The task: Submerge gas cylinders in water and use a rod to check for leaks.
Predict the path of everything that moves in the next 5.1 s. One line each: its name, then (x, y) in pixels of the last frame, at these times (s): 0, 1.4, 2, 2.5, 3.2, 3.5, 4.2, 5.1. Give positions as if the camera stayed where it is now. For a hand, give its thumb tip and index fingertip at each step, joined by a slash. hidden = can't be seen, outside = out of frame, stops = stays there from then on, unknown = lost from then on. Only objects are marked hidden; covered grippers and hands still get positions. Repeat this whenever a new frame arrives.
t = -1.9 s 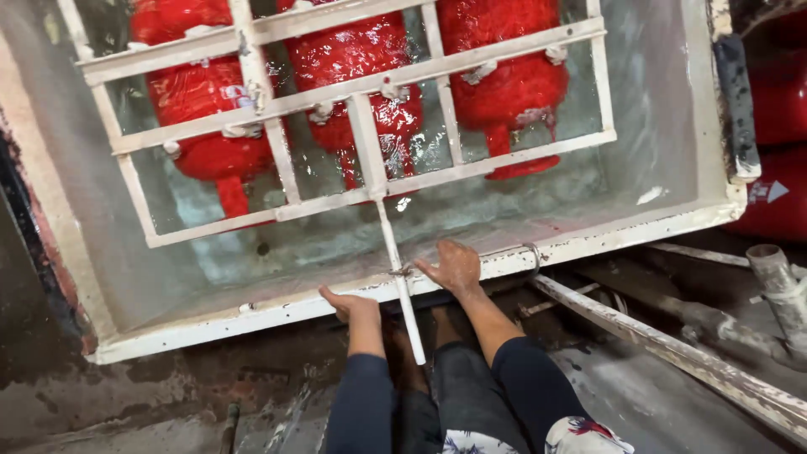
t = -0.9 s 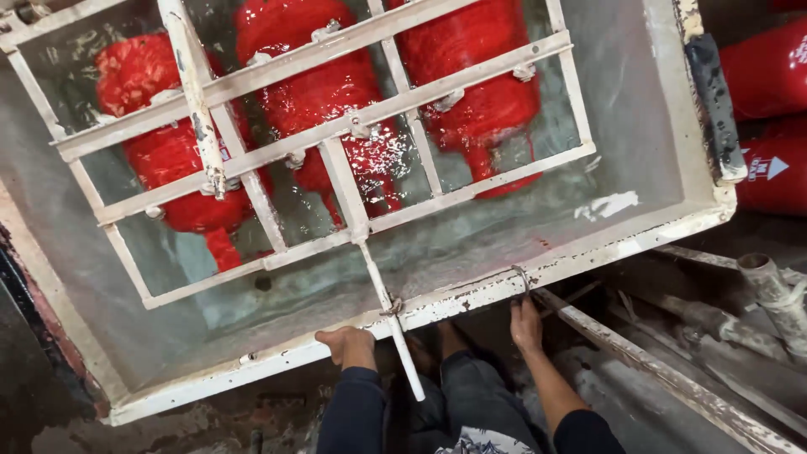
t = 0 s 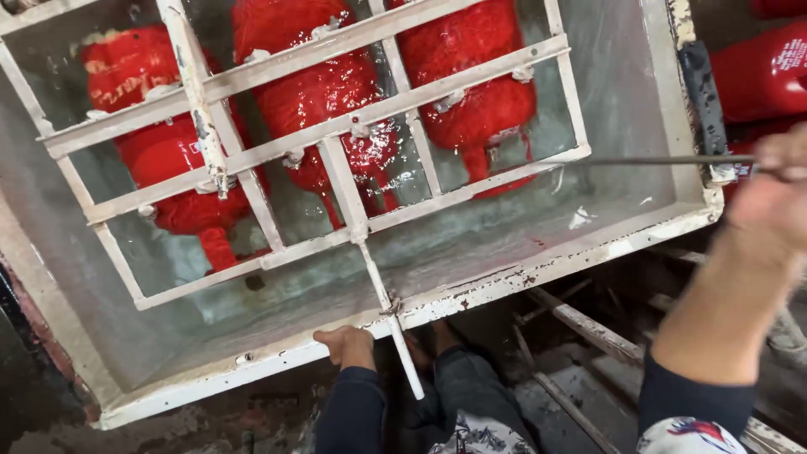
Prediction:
hooked metal rod: hidden (608, 168) (658, 121) (624, 130) (427, 199) (478, 184) (640, 163) (597, 139)

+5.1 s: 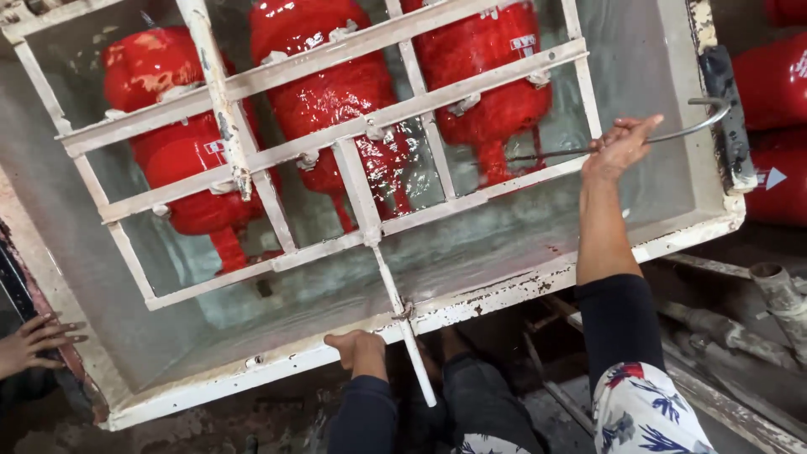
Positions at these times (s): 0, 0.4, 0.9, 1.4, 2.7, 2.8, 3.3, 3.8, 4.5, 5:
hooked metal rod: (612, 148) (500, 169) (457, 197) (490, 237) (490, 236) (447, 248) (358, 232) (308, 219) (96, 314) (222, 280)
red gas cylinder: (482, 68) (475, 60) (479, 65) (481, 69) (473, 51) stops
red gas cylinder: (183, 132) (183, 132) (183, 132) (183, 132) (183, 132) (183, 132) (183, 132) (189, 138) (202, 143) (145, 168)
left hand: (323, 339)/(356, 337) (323, 338)/(354, 336) (321, 338)/(350, 335) (320, 340)/(351, 338) (329, 329)/(363, 330) (320, 331)/(349, 331) (203, 372)/(226, 374) (166, 384)/(196, 374) (85, 353)/(106, 347) (76, 346)/(92, 346)
right hand: (661, 117)/(621, 124) (504, 165)/(491, 170) (445, 187)/(452, 203) (485, 253)/(477, 260) (668, 238)/(617, 244) (617, 237)/(565, 243) (404, 208)/(375, 218) (346, 196)/(318, 202) (57, 323)/(82, 319) (236, 274)/(234, 270)

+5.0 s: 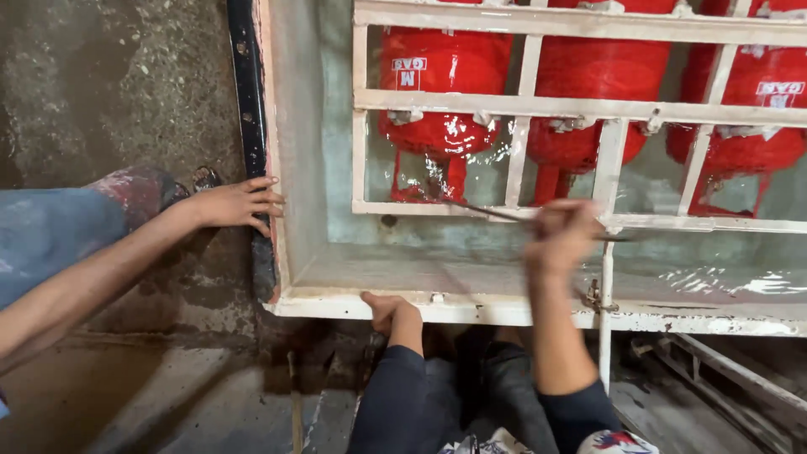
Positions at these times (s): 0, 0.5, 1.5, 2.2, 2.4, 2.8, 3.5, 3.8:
hooked metal rod: (530, 221) (592, 223) (371, 184) (587, 173) (554, 171) (482, 187) (358, 204) (408, 220)
left hand: (252, 224)/(267, 230) (273, 235)/(295, 242) (354, 291)/(383, 302) (354, 293)/(379, 308) (356, 287)/(383, 300) (351, 301)/(378, 313) (345, 293)/(375, 308) (347, 295)/(377, 310)
right hand: (568, 222)/(549, 216) (661, 218)/(618, 214) (362, 170)/(368, 178) (666, 154)/(622, 159) (624, 158)/(586, 160) (484, 166)/(462, 173) (328, 198)/(342, 206) (394, 225)/(394, 232)

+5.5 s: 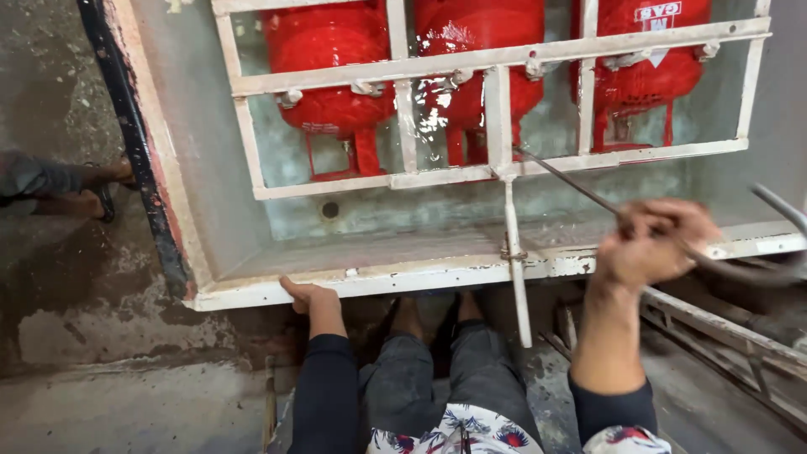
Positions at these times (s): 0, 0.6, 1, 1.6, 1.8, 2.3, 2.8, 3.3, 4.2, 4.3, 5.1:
hooked metal rod: (643, 227) (587, 145) (623, 160) (701, 116) (660, 125) (404, 173) (518, 153) (386, 182) (454, 168) (450, 162) (554, 217)
red gas cylinder: (479, 44) (481, 44) (480, 54) (482, 23) (481, 18) (477, 30) (480, 22) (471, 32) (467, 35) (472, 34) (463, 21)
left hand: (281, 278)/(298, 295) (361, 271)/(379, 284) (368, 280)/(382, 284) (368, 264)/(389, 281) (365, 265)/(390, 276) (363, 269)/(380, 275) (360, 258)/(383, 272) (355, 264)/(375, 279) (350, 266)/(374, 281) (351, 267)/(377, 277) (345, 270)/(373, 274)
right hand: (685, 216)/(661, 218) (622, 123)/(590, 131) (686, 137)/(649, 138) outside (784, 117)/(691, 139) (375, 177)/(391, 177) (525, 142)/(509, 152) (349, 191)/(365, 189) (448, 157)/(460, 170) (441, 154)/(451, 167) (582, 241)/(546, 230)

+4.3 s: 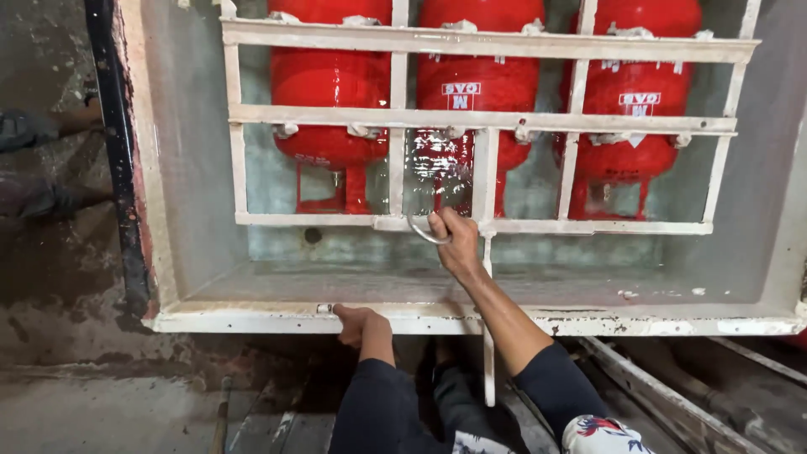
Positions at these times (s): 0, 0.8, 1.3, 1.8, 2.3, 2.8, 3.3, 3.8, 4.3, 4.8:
hooked metal rod: (439, 224) (528, 306) (625, 398) outside outside (804, 215) (735, 202) (629, 197) (537, 222) outside
red gas cylinder: (630, 91) (630, 91) (630, 91) (630, 91) (635, 90) (617, 91) (604, 102) (593, 92) (607, 96) (661, 91)
red gas cylinder: (477, 88) (467, 82) (476, 71) stops
left hand: (334, 308)/(359, 319) (327, 310)/(355, 314) (329, 302)/(356, 304) (334, 296)/(349, 303) (413, 299)/(429, 305) (412, 307)/(426, 320) (417, 305)/(435, 315) (413, 305)/(430, 314) (413, 304)/(428, 319) (404, 305)/(421, 320)
right hand: (430, 217)/(439, 229) (551, 337)/(521, 315) outside/(679, 434) outside outside outside (803, 194)/(755, 190) (642, 191)/(628, 188) (494, 223)/(498, 226) outside

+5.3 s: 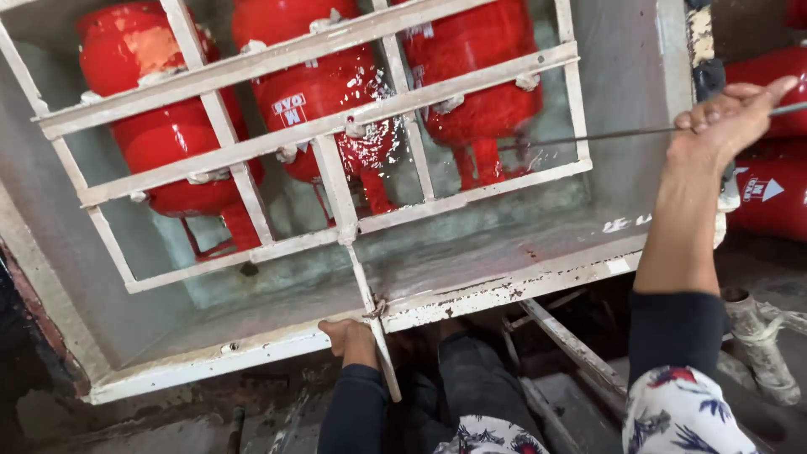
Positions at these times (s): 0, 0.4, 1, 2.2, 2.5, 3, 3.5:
hooked metal rod: (681, 129) (627, 132) (470, 171) (482, 263) (562, 340) (593, 450) outside
left hand: (320, 324)/(348, 330) (318, 323)/(347, 332) (319, 322)/(345, 330) (318, 323)/(342, 325) (316, 323)/(343, 322) (321, 310)/(355, 309) (310, 357)/(310, 354)
right hand: (802, 90)/(741, 100) (715, 106)/(667, 108) (464, 176)/(461, 176) (481, 277)/(476, 276) (635, 405)/(588, 368) outside outside

